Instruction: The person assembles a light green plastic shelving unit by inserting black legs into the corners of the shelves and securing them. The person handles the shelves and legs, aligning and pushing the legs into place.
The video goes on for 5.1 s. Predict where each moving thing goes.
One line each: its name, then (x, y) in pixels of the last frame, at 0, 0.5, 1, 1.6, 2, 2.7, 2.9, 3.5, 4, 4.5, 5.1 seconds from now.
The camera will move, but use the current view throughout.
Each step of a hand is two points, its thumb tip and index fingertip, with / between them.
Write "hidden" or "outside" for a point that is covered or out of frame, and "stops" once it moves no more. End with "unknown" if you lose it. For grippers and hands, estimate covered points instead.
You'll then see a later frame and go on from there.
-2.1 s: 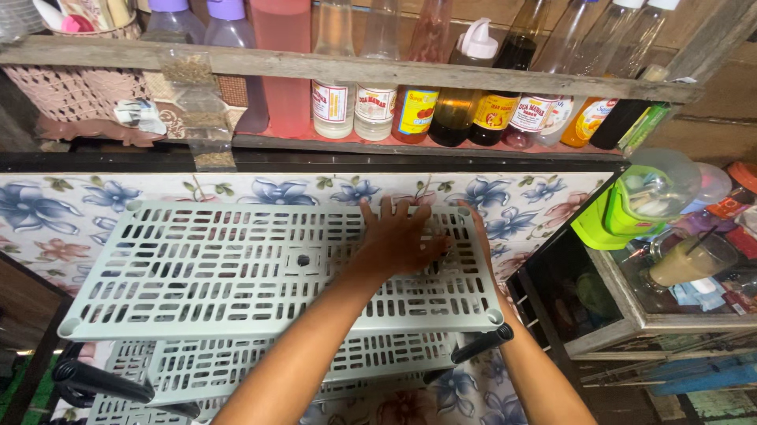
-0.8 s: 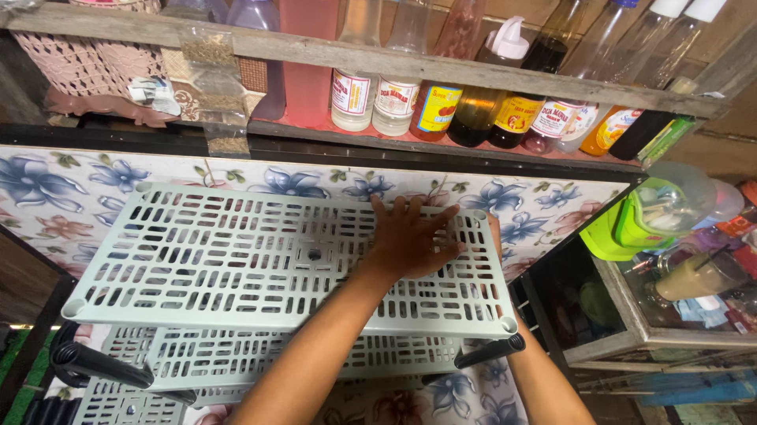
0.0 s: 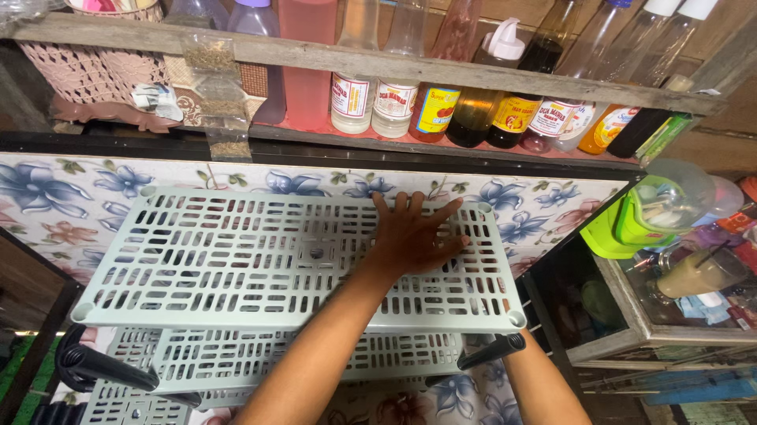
light green slotted plastic shelf panel: (315, 254) (316, 253) (315, 254) (317, 254) (319, 253) (323, 256) (319, 258) (335, 254) (334, 257) (327, 261) (319, 259)
left hand: (464, 244)/(457, 199) (464, 243)/(458, 197) (459, 245)/(453, 200) (459, 248)/(452, 204) (460, 247)/(451, 204) (442, 255)/(434, 217) (428, 251)/(414, 199) (245, 226)/(241, 192) (232, 241)/(203, 184) (235, 252)/(187, 187) (235, 252)/(172, 194)
right hand: (461, 262)/(454, 247) (463, 265)/(457, 249) (465, 267)/(461, 249) (464, 269)/(461, 249) (468, 270)/(466, 249) (435, 221)/(447, 194) (437, 228)/(442, 200) (436, 229)/(444, 201) (431, 237)/(444, 201) (423, 242)/(436, 202) (416, 240)/(436, 201)

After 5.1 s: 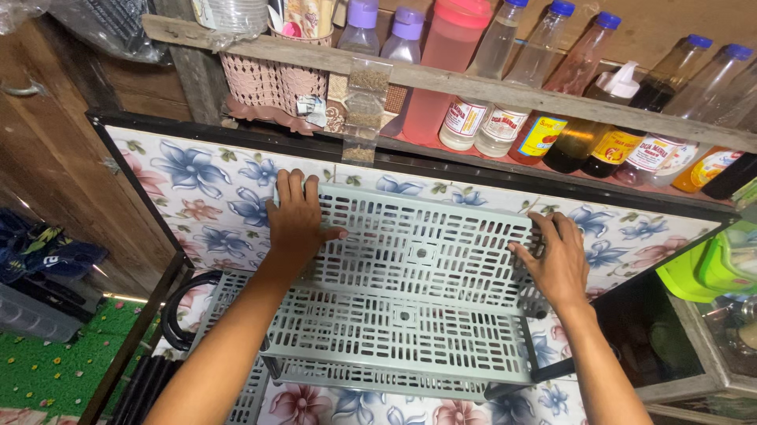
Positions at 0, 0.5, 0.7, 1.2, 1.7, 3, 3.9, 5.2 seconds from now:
light green slotted plastic shelf panel: (421, 253) (422, 247) (421, 252) (420, 248) (420, 251) (419, 251) (419, 249) (286, 178)
left hand: (350, 237)/(309, 182) (343, 226)/(329, 178) (366, 222)/(375, 186) (418, 242)/(423, 200) (369, 212)/(333, 183) (294, 219)/(284, 210) (439, 238)/(431, 206) (201, 160)/(180, 85)
right hand: (510, 248)/(533, 214) (511, 250)/(539, 217) (480, 252)/(504, 213) (420, 249)/(428, 201) (506, 238)/(514, 213) (564, 295)/(556, 281) (481, 305)/(459, 298) (328, 294)/(324, 245)

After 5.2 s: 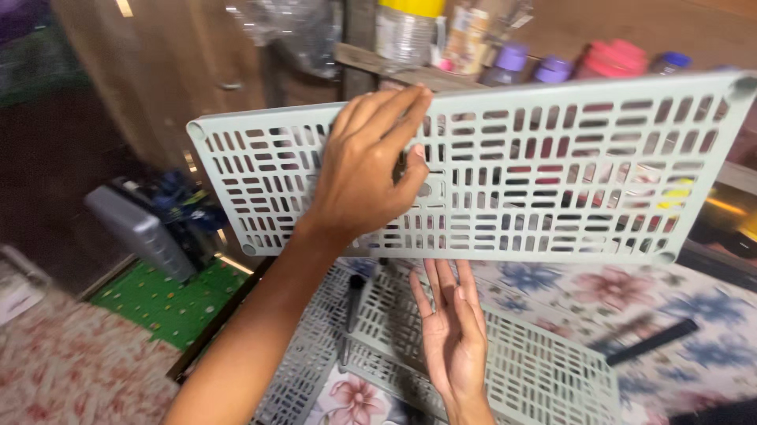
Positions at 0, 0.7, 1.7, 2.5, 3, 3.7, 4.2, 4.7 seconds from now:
light green slotted plastic shelf panel: (444, 183) (253, 231) (290, 341) (291, 341) (298, 340) stops
left hand: (413, 153)/(423, 96) (199, 231)/(175, 194) (266, 324)/(255, 308) (271, 332)/(258, 310) (334, 363)/(337, 360) (402, 372)/(403, 322) (409, 376)/(403, 324) (413, 355)/(404, 329)
right hand: (459, 290)/(455, 249) (278, 314)/(298, 270) (310, 363)/(330, 350) (308, 365)/(328, 341) (361, 363)/(361, 349) (408, 370)/(415, 339) outside/(552, 399) outside/(589, 417)

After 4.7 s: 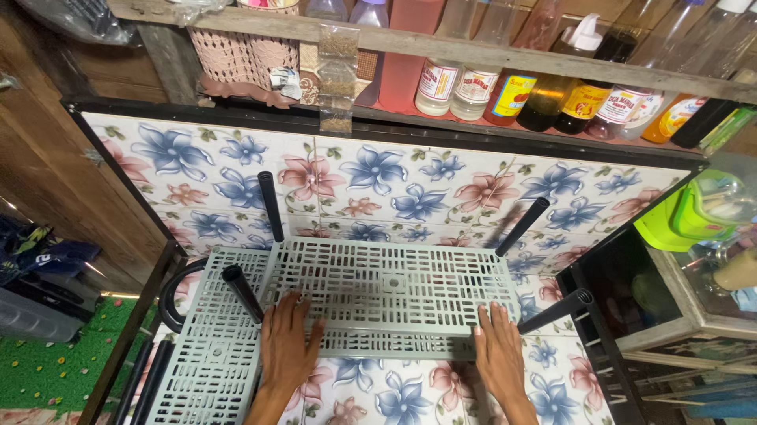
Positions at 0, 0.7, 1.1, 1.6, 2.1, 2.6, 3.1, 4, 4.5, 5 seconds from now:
left hand: (320, 323)/(305, 302) (326, 259)/(307, 238) (329, 263)/(300, 239) (390, 269)/(384, 243) (388, 271)/(383, 247) (496, 332)/(486, 287) (527, 333)/(534, 315) (529, 332)/(526, 316) (531, 333)/(523, 310) (528, 333)/(527, 309)
right hand: (479, 331)/(484, 307) (470, 266)/(474, 249) (460, 264)/(474, 245) (394, 269)/(396, 247) (428, 319)/(426, 295) (545, 336)/(552, 330) (563, 286)/(568, 287) (566, 277)/(563, 286) (560, 275)/(554, 285) (544, 279)/(543, 297)

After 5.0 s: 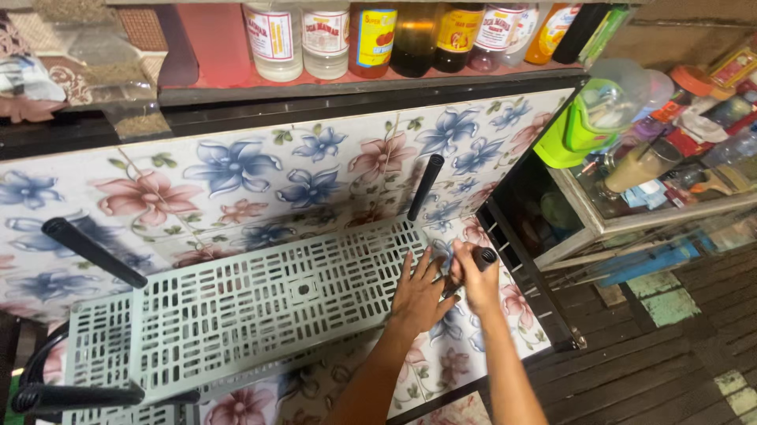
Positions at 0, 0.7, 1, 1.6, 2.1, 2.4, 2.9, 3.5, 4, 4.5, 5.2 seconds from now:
right hand: (458, 244)/(460, 263) (469, 239)/(459, 260) (467, 244)/(462, 246) (457, 248)/(453, 261) (472, 247)/(474, 241) (463, 240)/(452, 249) (467, 244)/(464, 245) (470, 250)/(474, 243) (464, 244)/(456, 245) (459, 242)/(450, 257) (467, 256)/(492, 255)

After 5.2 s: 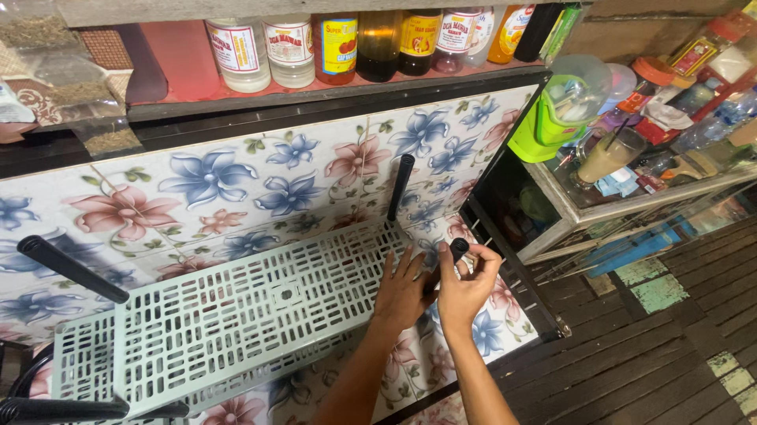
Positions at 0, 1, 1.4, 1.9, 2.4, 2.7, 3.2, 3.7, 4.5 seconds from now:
right hand: (444, 249)/(468, 247) (459, 251)/(469, 230) (444, 250)/(461, 238) (442, 258)/(463, 239) (454, 249)/(487, 223) (442, 251)/(462, 237) (458, 249)/(464, 230) (456, 249)/(474, 232) (456, 250)/(460, 230)

